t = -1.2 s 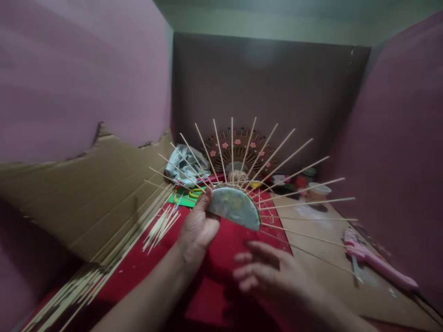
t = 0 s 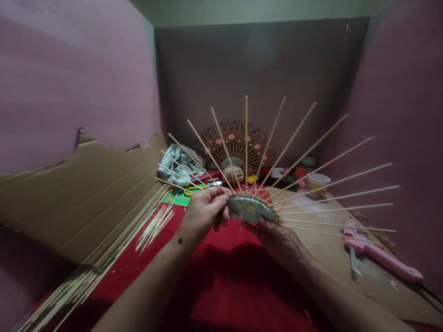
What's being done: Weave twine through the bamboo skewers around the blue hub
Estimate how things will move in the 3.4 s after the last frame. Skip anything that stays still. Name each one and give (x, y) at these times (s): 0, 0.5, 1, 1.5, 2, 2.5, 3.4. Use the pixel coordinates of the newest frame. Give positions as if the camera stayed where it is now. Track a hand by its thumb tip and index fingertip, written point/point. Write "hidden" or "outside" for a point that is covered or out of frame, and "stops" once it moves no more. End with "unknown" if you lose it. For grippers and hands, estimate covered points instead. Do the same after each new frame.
blue half-round hub with bamboo skewers: (252, 207) (252, 208) (251, 207) (239, 211) (236, 216) (236, 218) (230, 227)
strand of twine: (256, 194) (256, 194) (257, 195) (258, 203) (258, 201) (265, 178) (220, 168)
left hand: (232, 194)/(233, 198) (232, 196)/(231, 206) (228, 195)/(230, 205) (221, 202)/(224, 213) (218, 204)/(220, 217) (219, 204)/(220, 217) (212, 212)/(214, 223)
right hand: (259, 219)/(255, 207) (259, 219)/(254, 208) (259, 215)/(251, 206) (262, 208)/(258, 199) (270, 193)/(274, 195) (289, 159)/(292, 162) (222, 134)/(225, 131)

